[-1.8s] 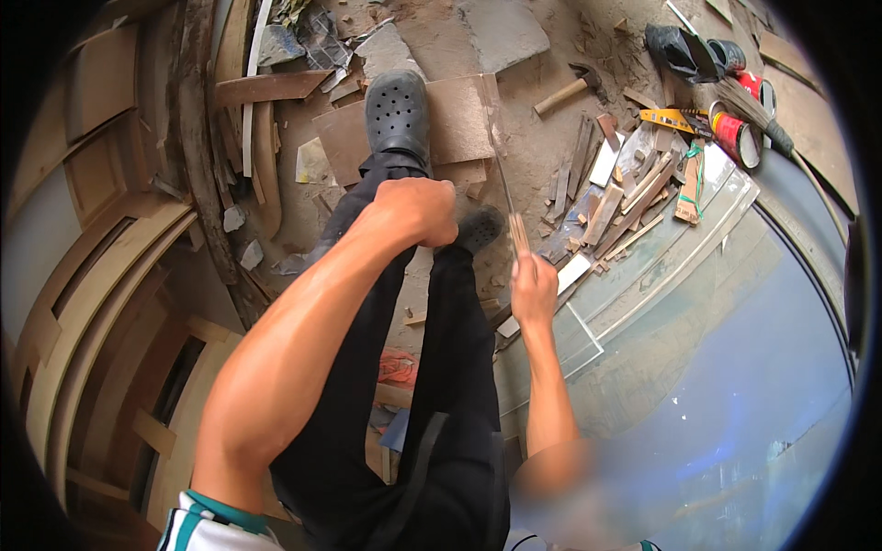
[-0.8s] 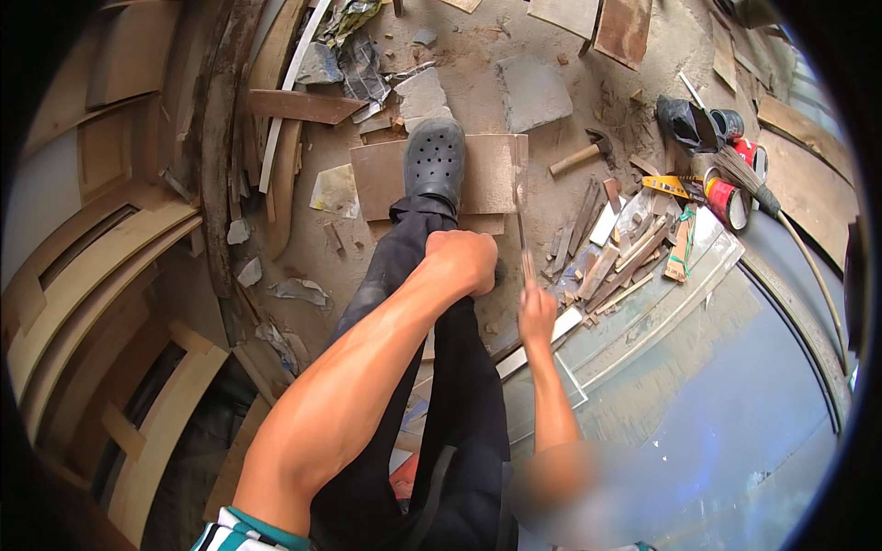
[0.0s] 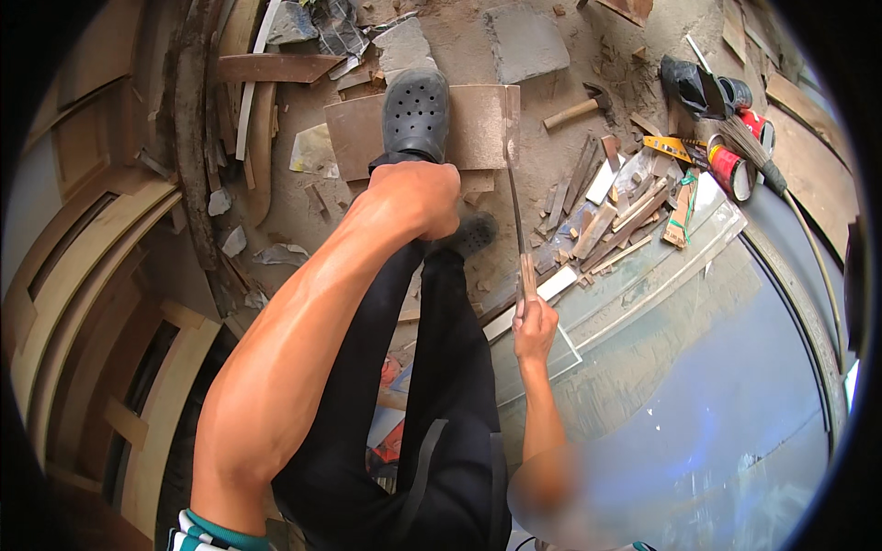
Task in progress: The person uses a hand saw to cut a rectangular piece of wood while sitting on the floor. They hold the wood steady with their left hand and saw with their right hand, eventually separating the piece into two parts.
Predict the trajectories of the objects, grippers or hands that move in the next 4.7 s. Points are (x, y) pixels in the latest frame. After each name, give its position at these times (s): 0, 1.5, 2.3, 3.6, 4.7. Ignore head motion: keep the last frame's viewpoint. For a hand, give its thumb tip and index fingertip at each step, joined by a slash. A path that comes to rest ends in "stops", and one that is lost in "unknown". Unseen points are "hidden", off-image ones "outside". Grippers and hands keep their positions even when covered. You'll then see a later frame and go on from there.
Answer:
hand saw with wooden handle: (521, 242) (533, 175) (522, 230) (524, 242) (519, 197)
left hand: (431, 217)/(435, 200) (444, 229)/(448, 222) (439, 229)/(440, 222) (445, 245)/(446, 235) (514, 281)/(505, 253)
right hand: (529, 275)/(518, 292) (534, 216)/(533, 226) (529, 269)/(525, 283) (531, 281)/(520, 303) (535, 220)/(513, 250)

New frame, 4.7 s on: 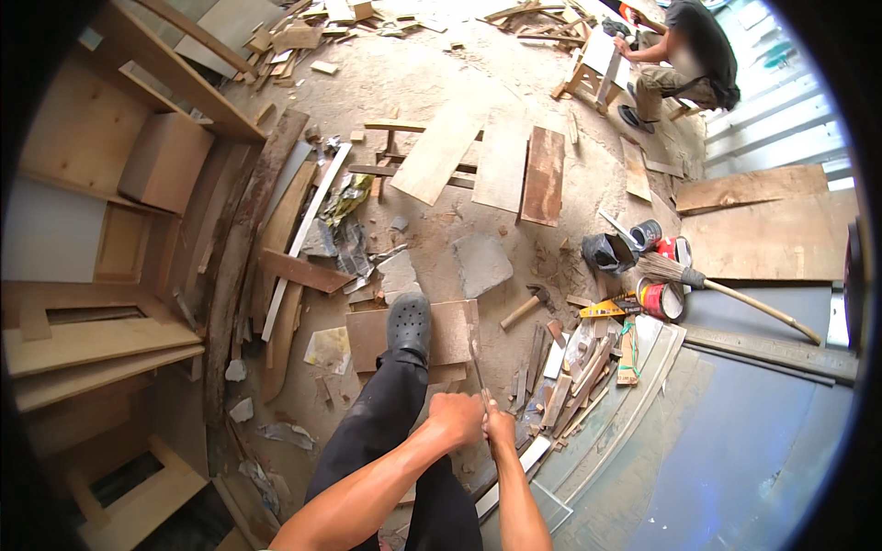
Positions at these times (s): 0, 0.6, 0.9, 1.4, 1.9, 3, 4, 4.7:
hand saw with wooden handle: (481, 379) (492, 354) (488, 401) (488, 400) (483, 385) (486, 355) (485, 383) (491, 362)
left hand: (478, 419)/(471, 405) (464, 392)/(455, 381) (450, 388)/(447, 379) (436, 398)/(434, 388) (438, 405)/(433, 394) (465, 409)/(457, 396) (435, 400)/(433, 387) (444, 403)/(446, 391)
right hand: (494, 392)/(482, 417) (492, 376)/(488, 399) (493, 423)/(489, 446) (489, 411)/(487, 431) (486, 408)/(486, 428) (481, 386)/(487, 373) (481, 421)/(486, 420) (485, 395)/(490, 395)

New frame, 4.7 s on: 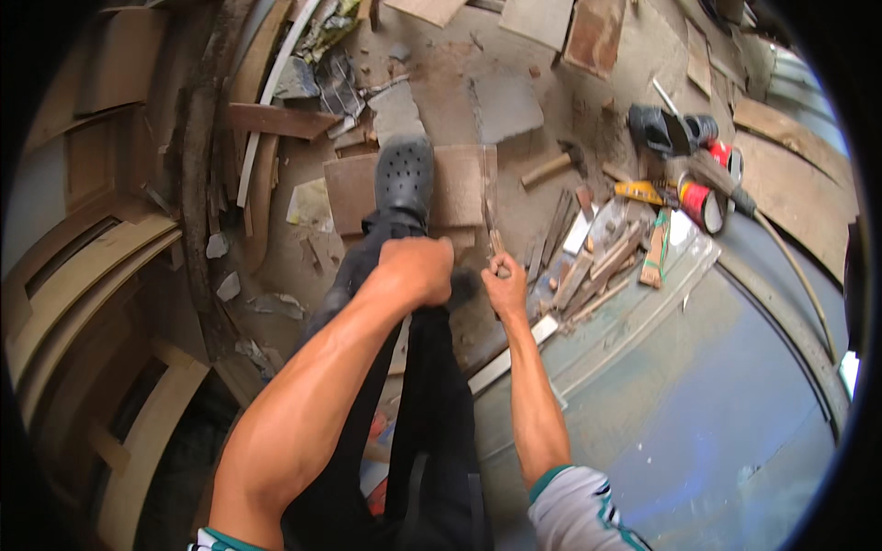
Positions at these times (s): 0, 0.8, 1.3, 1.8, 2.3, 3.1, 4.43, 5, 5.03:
hand saw with wooden handle: (492, 227) (490, 233) (502, 230) (486, 236) (481, 253) (488, 233) (479, 224) (472, 259) (474, 272)
left hand: (425, 289)/(430, 269) (420, 288)/(430, 270) (424, 291)/(431, 278) (414, 295)/(424, 281) (401, 295)/(407, 284) (414, 294)/(415, 281) (408, 292)/(412, 279) (403, 300)/(407, 287) (402, 301)/(406, 288)
right hand: (482, 270)/(489, 272) (477, 293)/(483, 294) (484, 285)/(491, 289) (483, 294)/(488, 298) (472, 312)/(477, 313) (474, 296)/(479, 297) (466, 273)/(470, 272) (465, 321)/(470, 320) (467, 335)/(472, 333)

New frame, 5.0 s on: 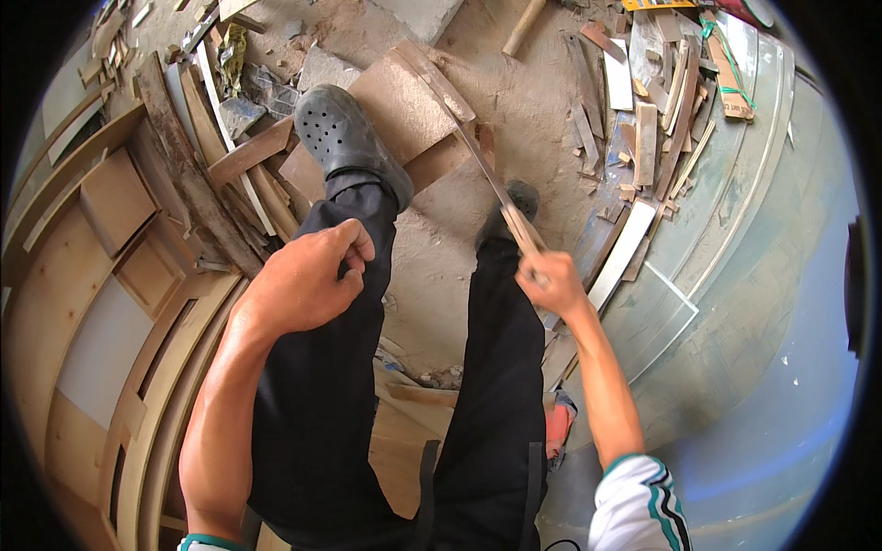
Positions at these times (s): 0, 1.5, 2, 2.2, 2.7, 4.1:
hand saw with wooden handle: (496, 186) (471, 172) (471, 157) (467, 164) (487, 213) (498, 227)
left hand: (355, 277)/(359, 258) (376, 267)/(385, 259) (378, 269)/(397, 254) (374, 266)/(388, 258) (384, 259)/(398, 248) (363, 265)/(384, 244)
right hand: (518, 272)/(522, 268) (507, 246)/(521, 245) (509, 224)/(520, 223) (512, 233)/(523, 233) (520, 305)/(533, 310) (520, 315)/(532, 319)

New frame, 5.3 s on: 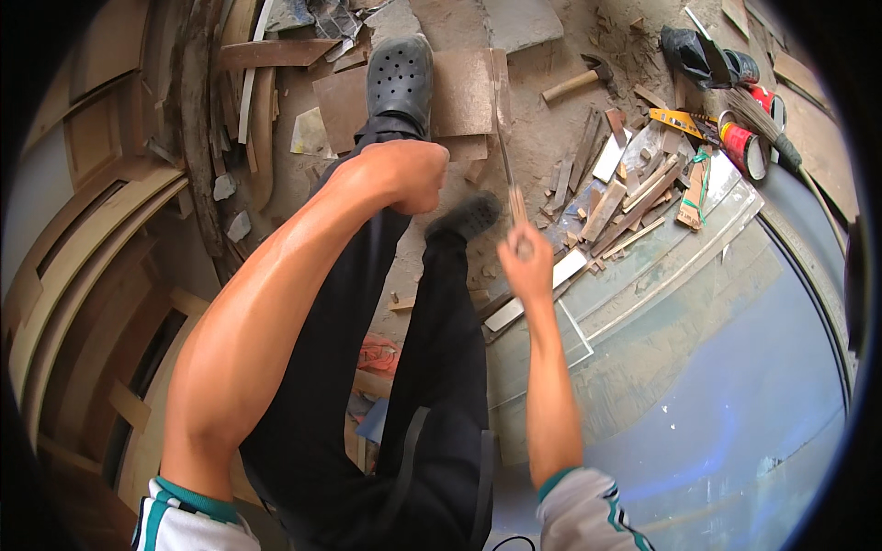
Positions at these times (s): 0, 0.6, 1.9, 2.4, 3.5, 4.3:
hand saw with wooden handle: (510, 176) (509, 204) (509, 203) (516, 167) (514, 157) (532, 275)
left hand: (411, 195)/(423, 188) (412, 191)/(425, 188) (404, 184)/(420, 176) (410, 182)/(418, 179) (429, 178)/(439, 179) (476, 154)/(476, 130)
right hand: (504, 245)/(513, 248) (499, 276)/(505, 280) (503, 260)/(512, 264) (512, 229)/(519, 233) (498, 214)/(506, 219) (503, 316)/(507, 322)

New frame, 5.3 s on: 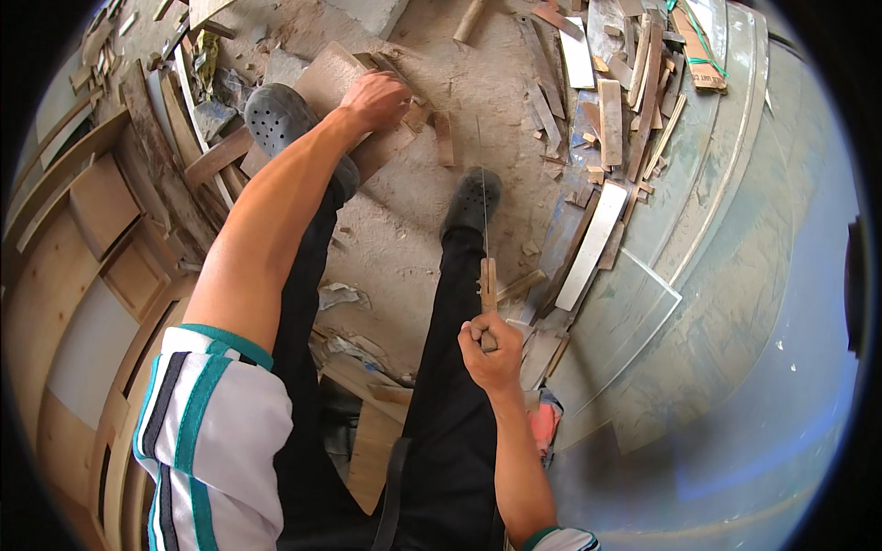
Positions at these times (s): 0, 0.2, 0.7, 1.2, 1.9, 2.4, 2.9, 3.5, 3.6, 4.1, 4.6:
hand saw with wooden handle: (487, 241) (478, 232) (443, 206) (425, 173) (512, 204) (548, 232) (540, 255) (541, 264) (540, 242) (493, 137) (432, 60)
rectangular brown wooden workpiece: (327, 117) (327, 117) (327, 117) (327, 117) (327, 117) (327, 117) (327, 117) (327, 117) (327, 117) (337, 127) (375, 152)
narrow wooden offcut strip: (395, 80) (397, 79) (397, 79) (397, 79) (407, 84) outside stops
left hand: (405, 105)/(399, 102) (394, 86)/(373, 57) (401, 123)/(353, 78) unknown
right hand: (466, 328)/(475, 333) (467, 317)/(482, 284) (465, 291)/(477, 238) (448, 256)/(454, 195) (512, 281)/(537, 238) (551, 307)/(570, 269) (543, 326)/(561, 293) (518, 322)/(543, 284) (513, 307)/(534, 277) (476, 207)/(478, 185) (414, 129)/(431, 101)

